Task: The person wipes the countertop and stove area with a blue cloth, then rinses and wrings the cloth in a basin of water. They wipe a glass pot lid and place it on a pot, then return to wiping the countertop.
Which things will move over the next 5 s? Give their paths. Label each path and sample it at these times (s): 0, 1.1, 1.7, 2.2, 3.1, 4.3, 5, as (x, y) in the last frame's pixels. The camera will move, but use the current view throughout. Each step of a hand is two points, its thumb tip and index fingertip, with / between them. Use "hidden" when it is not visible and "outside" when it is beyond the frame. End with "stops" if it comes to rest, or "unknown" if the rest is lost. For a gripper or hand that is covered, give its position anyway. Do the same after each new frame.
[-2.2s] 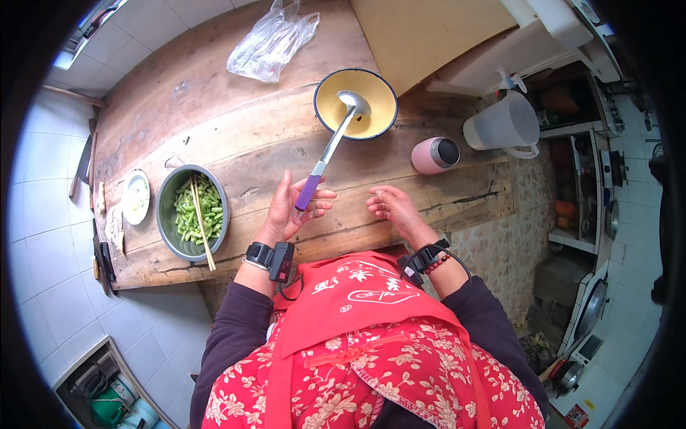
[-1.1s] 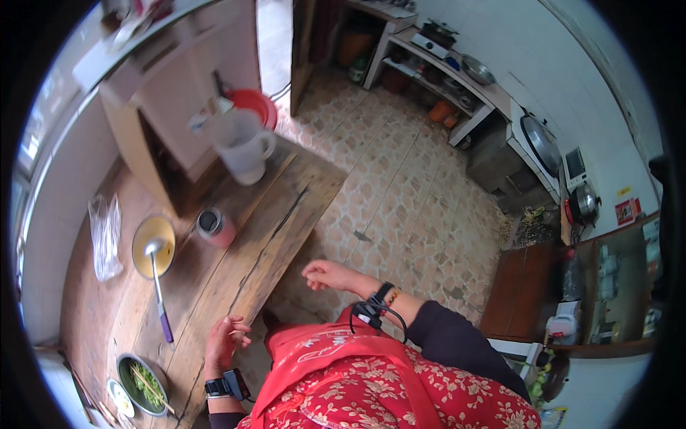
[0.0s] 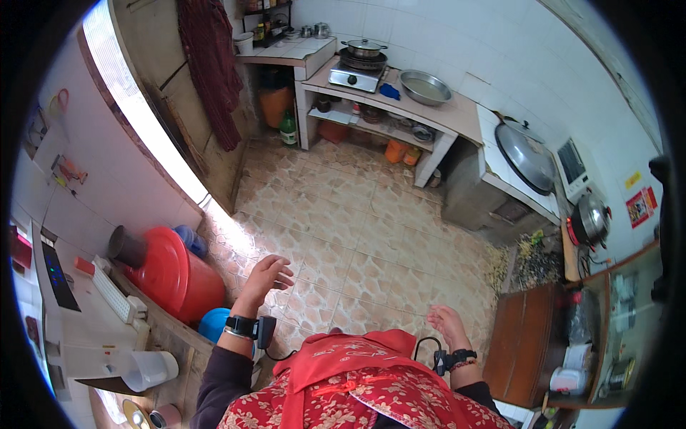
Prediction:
blue cloth: (390, 92) (390, 92) (390, 92) (390, 92) (388, 101) (459, 136) (481, 134)
wooden door: (180, 102) (180, 102) (193, 94) (245, 66) (309, 36) (339, 49) (339, 49)
left hand: (281, 261)/(287, 264) (151, 142)/(138, 156) (137, 122)/(133, 128) (205, 86)/(197, 86) (308, 44)/(290, 38) (367, 73)/(367, 71) (422, 100)/(421, 100)
right hand: (437, 309)/(432, 308) (385, 157)/(383, 160) (363, 135)/(362, 141) (374, 129)/(373, 131) (381, 111)/(379, 100) (464, 137)/(456, 137) (487, 138)/(479, 134)

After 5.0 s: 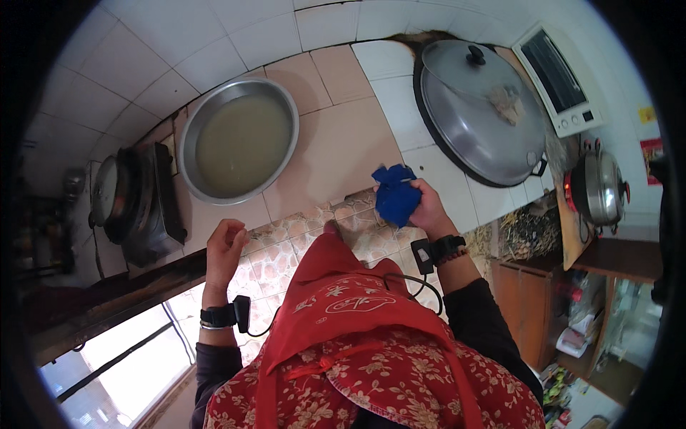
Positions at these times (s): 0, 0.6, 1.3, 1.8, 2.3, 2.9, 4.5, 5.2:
blue cloth: (396, 194) (345, 128) (304, 71) (358, 53) (399, 62) (438, 168) (407, 61) (410, 134)
left hand: (243, 232)/(242, 228) (235, 220)/(234, 218) (261, 234)/(260, 231) (269, 221)/(269, 219) (270, 228)/(270, 226) (265, 197)/(266, 195) (282, 215)/(281, 212) (273, 218)/(272, 213)
right hand: (410, 179)/(390, 172) (349, 151)/(346, 125) (289, 94)/(283, 80) (344, 67)/(343, 53) (379, 66)/(389, 54) (421, 183)/(430, 164) (386, 57)/(398, 49) (397, 149)/(400, 130)

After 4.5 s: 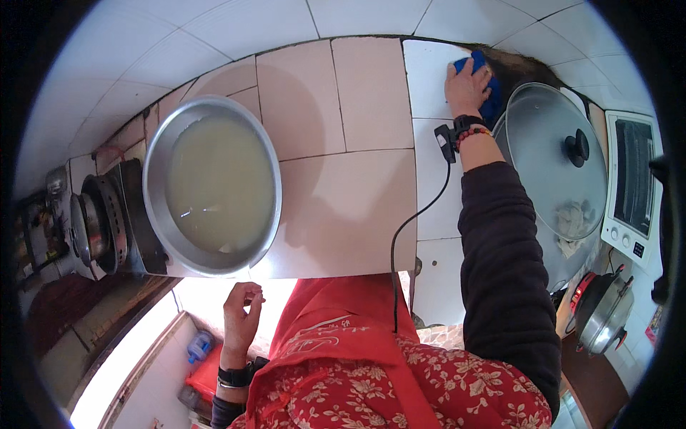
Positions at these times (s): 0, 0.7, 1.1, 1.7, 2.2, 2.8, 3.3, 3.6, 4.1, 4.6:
blue cloth: (479, 84) (443, 210) (358, 172) (456, 245) (483, 290) (462, 290) (515, 285) (544, 272) (563, 249) (553, 271)
left hand: (259, 294)/(258, 290) (249, 299)/(248, 293) (236, 308)/(237, 304) (297, 335)/(298, 331) (336, 344)/(338, 339) (345, 299)/(346, 294) (398, 283)/(408, 269) (405, 289)/(412, 264) (407, 296)/(411, 264) (414, 298)/(417, 265)
right hand: (451, 66)/(473, 58) (418, 217)/(432, 193) (322, 185)/(329, 159) (432, 249)/(447, 230) (466, 302)/(477, 292) (438, 298)/(454, 283) (498, 282)/(515, 277) (530, 271)/(543, 265) (550, 249)/(563, 240) (541, 269)/(553, 265)

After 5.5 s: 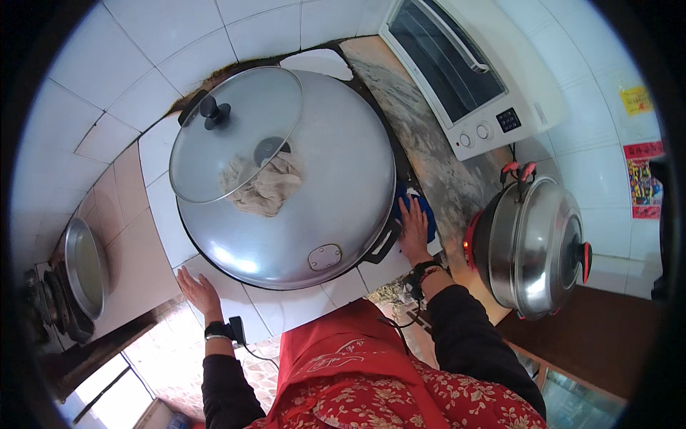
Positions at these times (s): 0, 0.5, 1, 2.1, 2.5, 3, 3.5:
blue cloth: (418, 217) (418, 205) (345, 47) (334, 64) (346, 77) (385, 79) (369, 54)
left hand: (199, 276)/(181, 266) (204, 277)/(187, 269) (206, 282)/(189, 273) (206, 279)/(188, 277) (205, 279)/(188, 275) (204, 280)/(186, 277) (197, 291)/(183, 287)
right hand: (399, 220)/(401, 198) (423, 193)/(426, 183) (345, 34)/(346, 28) (342, 80)/(338, 70) (359, 91)/(356, 83) (387, 84)/(389, 72) (356, 64)/(357, 48)

